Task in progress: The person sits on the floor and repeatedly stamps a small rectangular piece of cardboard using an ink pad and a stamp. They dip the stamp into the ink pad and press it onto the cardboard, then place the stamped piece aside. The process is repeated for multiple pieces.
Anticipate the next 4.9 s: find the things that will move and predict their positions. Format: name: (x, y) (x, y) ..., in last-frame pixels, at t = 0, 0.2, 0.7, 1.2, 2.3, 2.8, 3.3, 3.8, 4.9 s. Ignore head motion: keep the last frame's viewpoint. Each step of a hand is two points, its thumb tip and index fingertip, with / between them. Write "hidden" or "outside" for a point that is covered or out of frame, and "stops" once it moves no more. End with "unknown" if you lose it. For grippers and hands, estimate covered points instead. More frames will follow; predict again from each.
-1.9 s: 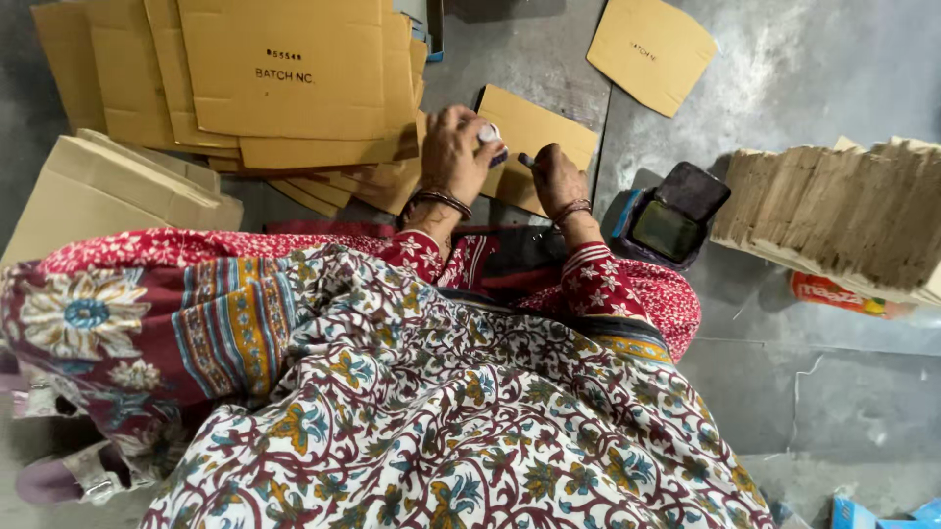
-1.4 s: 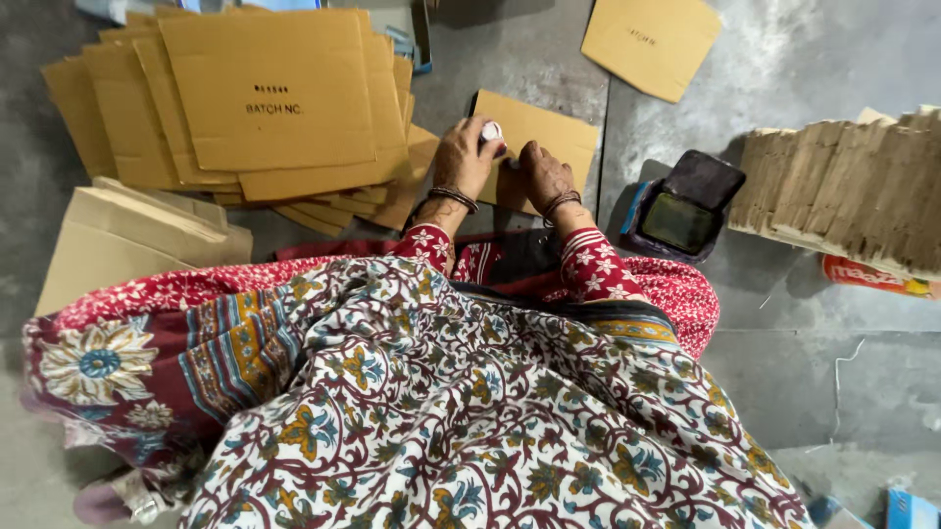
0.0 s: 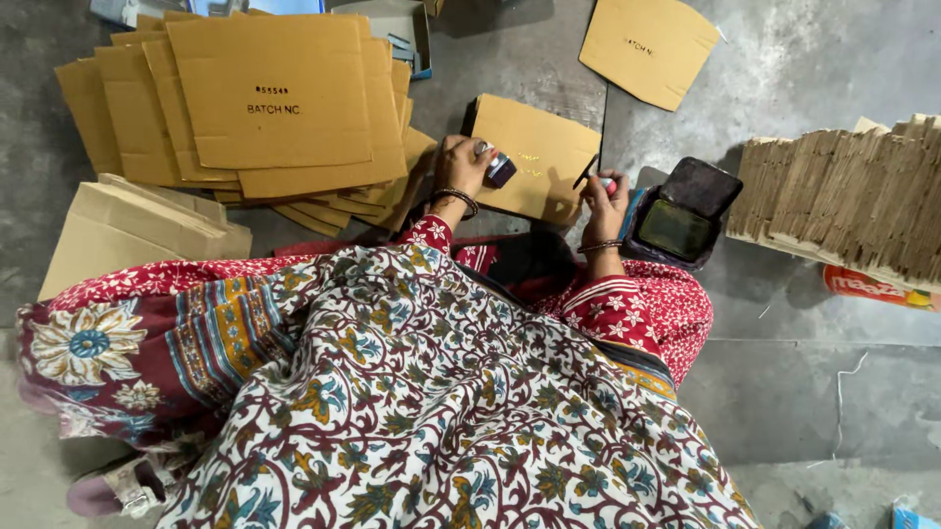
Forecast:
white-handled number stamp: (496, 165) (503, 163) (306, 95) (479, 152) (533, 162) (495, 170) (497, 173) (397, 116) (484, 140)
pink-handled rubber stamp: (598, 179) (611, 181) (477, 64) (532, 168) (596, 188) (585, 184) (597, 183) (541, 108) (520, 168)
yellow-brown cardboard piece: (532, 159) (539, 154) (335, 79) (287, 92) (287, 92) (287, 92) (287, 92) (287, 92) hidden
yellow-brown cardboard piece: hidden hidden (528, 160) (528, 160) (528, 160) (528, 160) (536, 161) (425, 86) (235, 95)
left hand: (498, 143)/(487, 139) (503, 146)/(493, 137) (289, 81)/(269, 79) (486, 149)/(473, 130) (534, 160)/(548, 142) (489, 145)/(482, 144) (500, 153)/(485, 148) (383, 101)/(363, 100) (492, 144)/(481, 119)
right hand: (593, 170)/(601, 168) (609, 171)/(618, 169) (475, 67)/(485, 61) (539, 169)/(546, 163) (589, 182)/(606, 182) (580, 170)/(588, 169) (592, 172)/(599, 171) (535, 108)/(543, 102) (524, 172)/(528, 161)

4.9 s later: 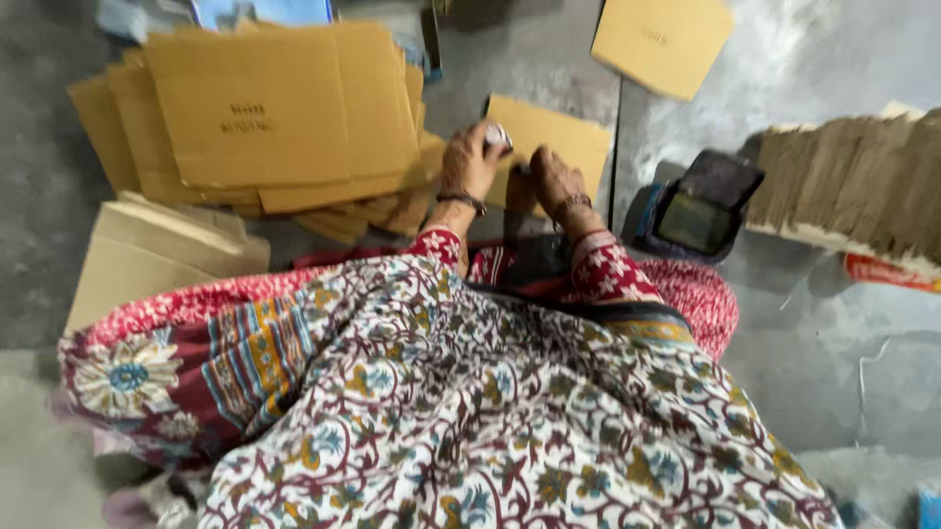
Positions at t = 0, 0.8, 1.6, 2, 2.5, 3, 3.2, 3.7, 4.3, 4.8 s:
white-handled number stamp: (497, 138) (518, 118) (504, 172) (494, 151) (417, 128) (485, 158) (502, 142) (550, 163) (509, 174) (509, 171)
pink-handled rubber stamp: (532, 165) (618, 184) (604, 176) (607, 152) (551, 123) (528, 176) (531, 169) (613, 192) (601, 182) (601, 181)
yellow-brown cardboard piece: (547, 156) (547, 156) (545, 160) (534, 130) (268, 117) stops
left hand: (505, 142)/(493, 117) (521, 108)/(512, 97) (511, 149)/(498, 145) (494, 135)/(474, 127) (418, 123)/(395, 109) (494, 162)/(481, 143) (510, 149)/(498, 124) (557, 164)/(562, 150) (517, 150)/(505, 143) (517, 146)/(501, 139)
right hand: (536, 168)/(540, 157) (606, 171)/(617, 166) (597, 165)/(607, 163) (599, 147)/(608, 144) (540, 127)/(555, 120) (531, 183)/(538, 167) (535, 170)/(541, 158) (606, 188)/(621, 186) (591, 166)/(603, 161) (595, 170)/(604, 166)

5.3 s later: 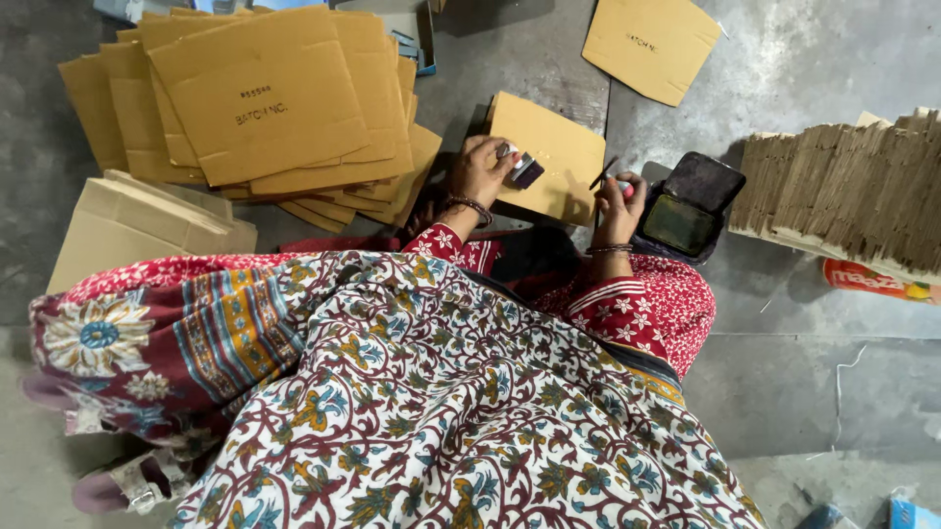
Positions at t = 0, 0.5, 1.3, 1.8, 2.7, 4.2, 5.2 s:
white-handled number stamp: (519, 166) (451, 113) (480, 151) (505, 135) (496, 166) (540, 170) (618, 181)
pink-handled rubber stamp: (616, 184) (584, 131) (529, 171) (548, 156) (583, 185) (732, 174) (710, 225)
dark ink pad with hinged lid: (684, 217) (684, 217) (684, 217) (684, 217) (684, 217) (677, 202) (656, 216)
yellow-brown cardboard piece: (545, 157) (491, 98) (248, 105) (248, 105) (248, 105) hidden hidden
left hand: (520, 152)/(510, 142) (439, 98)/(424, 82) (486, 153)/(473, 131) (513, 141)/(506, 114) (497, 124)/(496, 128) (531, 155)/(527, 142) (630, 169)/(630, 160)
right hand: (613, 174)/(622, 171) (580, 130)/(589, 125) (541, 177)/(542, 167) (552, 160)/(563, 150) (575, 172)/(587, 167) (723, 161)/(741, 154) (698, 224)/(714, 213)

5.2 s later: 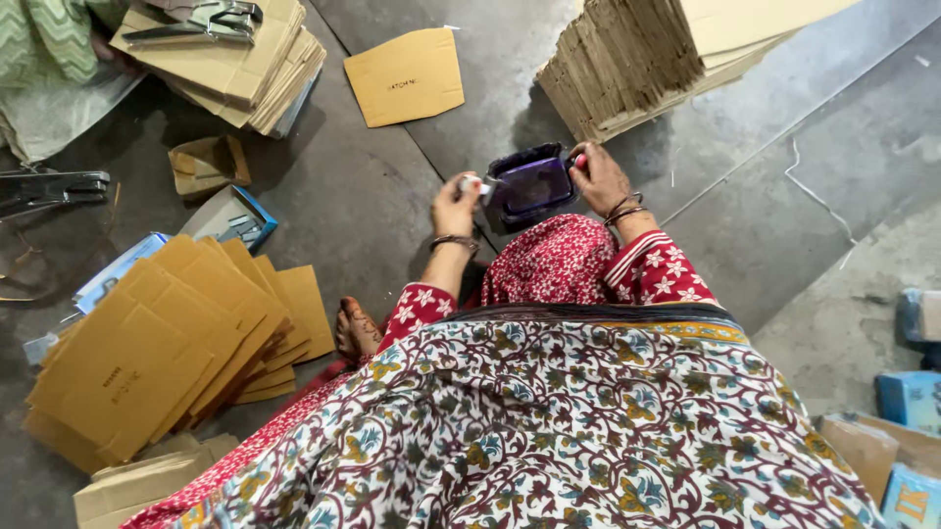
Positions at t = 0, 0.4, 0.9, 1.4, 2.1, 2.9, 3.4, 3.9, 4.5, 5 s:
white-handled number stamp: (479, 187) (508, 188) (522, 171) (462, 137) outside (0, 311) hidden hidden outside outside
pink-handled rubber stamp: (576, 160) (563, 184) (579, 172) (541, 124) (8, 188) (20, 252) hidden hidden outside outside
dark ink pad with hinged lid: (529, 188) (534, 190) (549, 175) (497, 134) outside (27, 279) (10, 283) stops
yellow-brown cardboard piece: (122, 373) (122, 373) (122, 373) (122, 373) (122, 373) (122, 373) (122, 373) (95, 399) (108, 401) (109, 388)
left hand: (478, 172)/(476, 165) (500, 186)/(485, 164) (526, 191)/(506, 174) (467, 171)/(435, 151) outside outside (18, 310)/(12, 291) (288, 318)/(294, 334) (260, 323)/(279, 328) (265, 334)/(277, 331)
right hand: (567, 166)/(572, 149) (583, 188)/(571, 159) (578, 173)/(576, 157) (551, 136)/(542, 113) (401, 259)/(364, 232) (442, 281)/(419, 254) (418, 271)/(377, 249) (179, 248)/(152, 225) (187, 276)/(163, 263) (191, 272)/(193, 253)

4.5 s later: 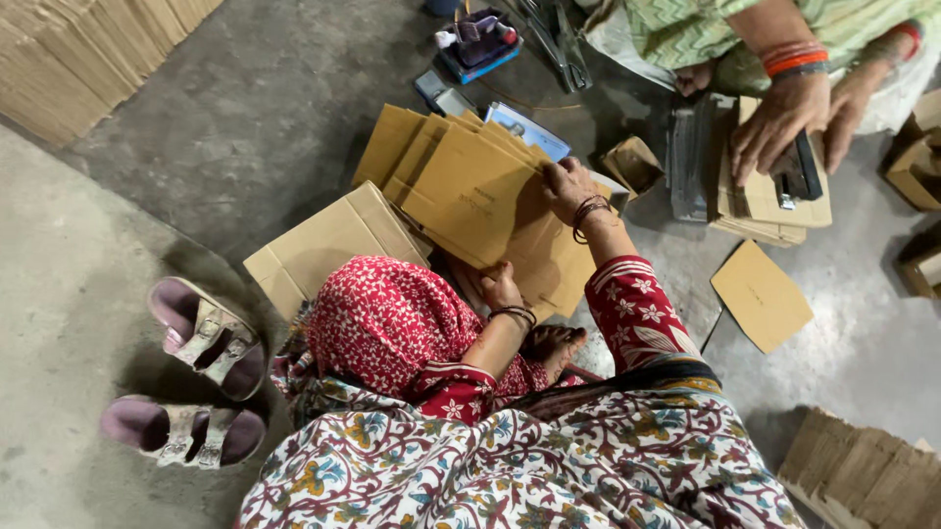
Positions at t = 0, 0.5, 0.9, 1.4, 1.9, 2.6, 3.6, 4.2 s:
yellow-brown cardboard piece: (473, 195) (493, 197) (528, 219) hidden hidden hidden hidden hidden
bundle of stamped cardboard pieces: (485, 206) (492, 202) (508, 208) (658, 245) (692, 352) (665, 374) (668, 367) (659, 367)
left hand: (505, 247)/(491, 256) (491, 252)/(489, 256) (522, 274)/(519, 262) (562, 306)/(561, 286) (598, 331)/(617, 289) (594, 333)/(620, 305) (596, 330)/(620, 290) (595, 335)/(617, 305)
right hand: (535, 181)/(537, 157) (548, 188)/(555, 179) (590, 216)/(596, 198) (681, 339)/(758, 281) (662, 388)/(719, 370) (662, 396)/(731, 378) (717, 395)/(697, 372) (712, 384)/(688, 374)

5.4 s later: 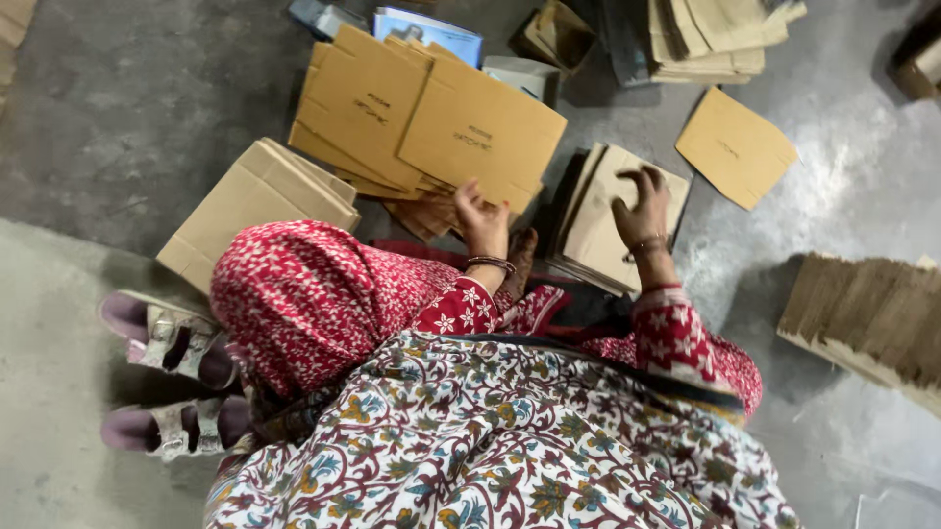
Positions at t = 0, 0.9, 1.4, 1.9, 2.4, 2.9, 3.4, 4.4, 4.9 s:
bundle of stamped cardboard pieces: (448, 129) (448, 139) (413, 112) (415, 127) (430, 133) (448, 129) outside (593, 158) (632, 216)
left hand: (505, 200)/(472, 176) (512, 214)/(498, 216) (392, 144)/(360, 144) (392, 144)/(354, 191) (421, 155)/(364, 185) (441, 151)/(423, 176) (444, 103)/(418, 72) (531, 161)/(530, 139) (571, 210)/(612, 204)
right hand: (613, 198)/(619, 171) (552, 115)/(547, 96) (474, 58)/(447, 24) (448, 119)/(449, 44) (478, 138)/(492, 83) (501, 140)/(513, 106) (554, 83)/(586, 20) (631, 175)/(647, 142) (667, 282)/(661, 236)

